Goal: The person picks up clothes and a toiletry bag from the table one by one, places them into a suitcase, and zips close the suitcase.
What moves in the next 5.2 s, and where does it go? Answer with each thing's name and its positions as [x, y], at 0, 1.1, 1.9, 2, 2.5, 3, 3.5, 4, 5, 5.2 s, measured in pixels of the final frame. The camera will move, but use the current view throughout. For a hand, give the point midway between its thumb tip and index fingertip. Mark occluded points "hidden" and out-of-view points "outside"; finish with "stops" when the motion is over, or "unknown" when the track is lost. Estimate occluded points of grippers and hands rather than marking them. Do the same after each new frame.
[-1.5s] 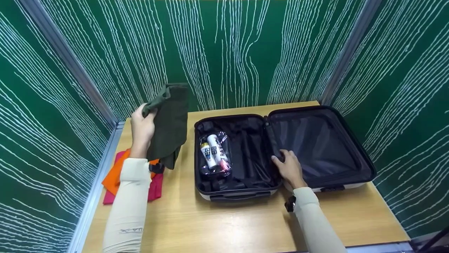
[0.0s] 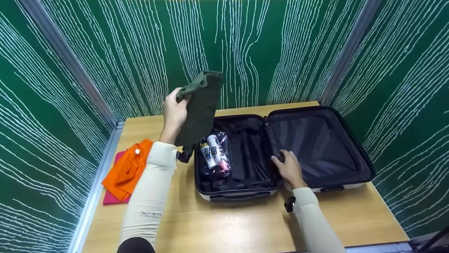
dark green folded garment: [200, 110] [209, 100] [208, 97] [207, 95] [205, 96] [219, 107] [230, 123] [232, 141] [240, 157] [240, 158]
left hand: [199, 92] [206, 80] [208, 76] [207, 75] [205, 78] [219, 90] [233, 111] [253, 141] [254, 179] [255, 178]

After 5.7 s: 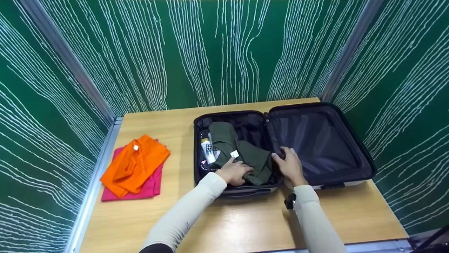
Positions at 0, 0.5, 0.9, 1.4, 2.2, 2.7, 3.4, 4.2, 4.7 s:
left hand: [257, 174] [254, 170] [248, 174] [248, 175] [173, 150] [162, 166] [157, 164] stops

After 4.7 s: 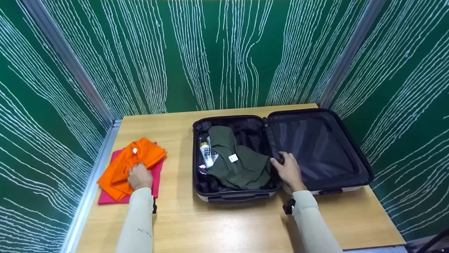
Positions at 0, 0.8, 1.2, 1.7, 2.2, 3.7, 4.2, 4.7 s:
orange folded garment: [130, 166] [130, 165] [128, 164] [126, 164] [126, 164] [125, 163] [124, 162] [126, 157]
left hand: [155, 167] [153, 167] [150, 165] [145, 164] [144, 164] [140, 161] [137, 159] [134, 158]

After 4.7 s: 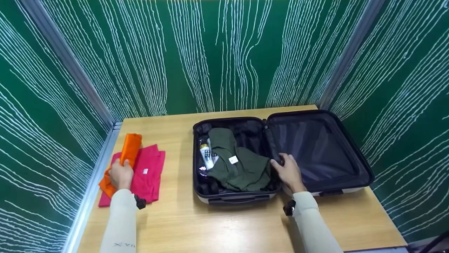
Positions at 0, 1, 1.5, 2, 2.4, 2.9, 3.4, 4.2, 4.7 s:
orange folded garment: [126, 160] [128, 153] [133, 148] [139, 145] [144, 142] [149, 141] [151, 141] [156, 141] [161, 141]
left hand: [134, 160] [132, 153] [134, 147] [139, 143] [144, 140] [149, 139] [151, 138] [155, 137] [160, 137]

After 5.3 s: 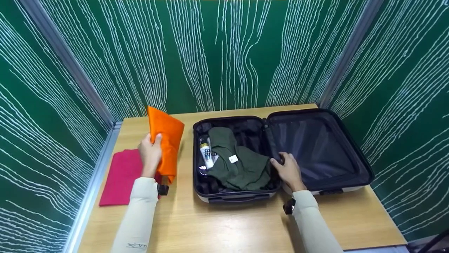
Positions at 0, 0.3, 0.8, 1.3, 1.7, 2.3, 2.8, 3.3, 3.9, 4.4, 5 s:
orange folded garment: [166, 142] [171, 143] [178, 144] [182, 143] [185, 142] [190, 141] [196, 142] [206, 144] [217, 150] [222, 155] [223, 155]
left hand: [168, 135] [173, 135] [180, 135] [185, 133] [189, 131] [194, 129] [202, 127] [215, 130] [228, 135] [236, 140] [240, 143]

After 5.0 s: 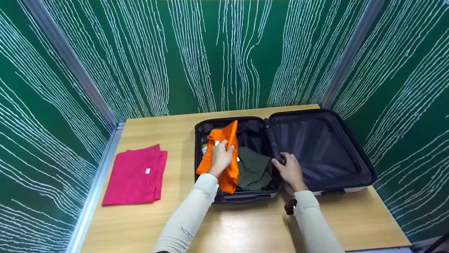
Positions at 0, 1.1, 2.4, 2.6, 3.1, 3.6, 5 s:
left hand: [241, 144] [249, 151] [256, 158] [257, 157] [241, 141] [201, 131] [162, 174]

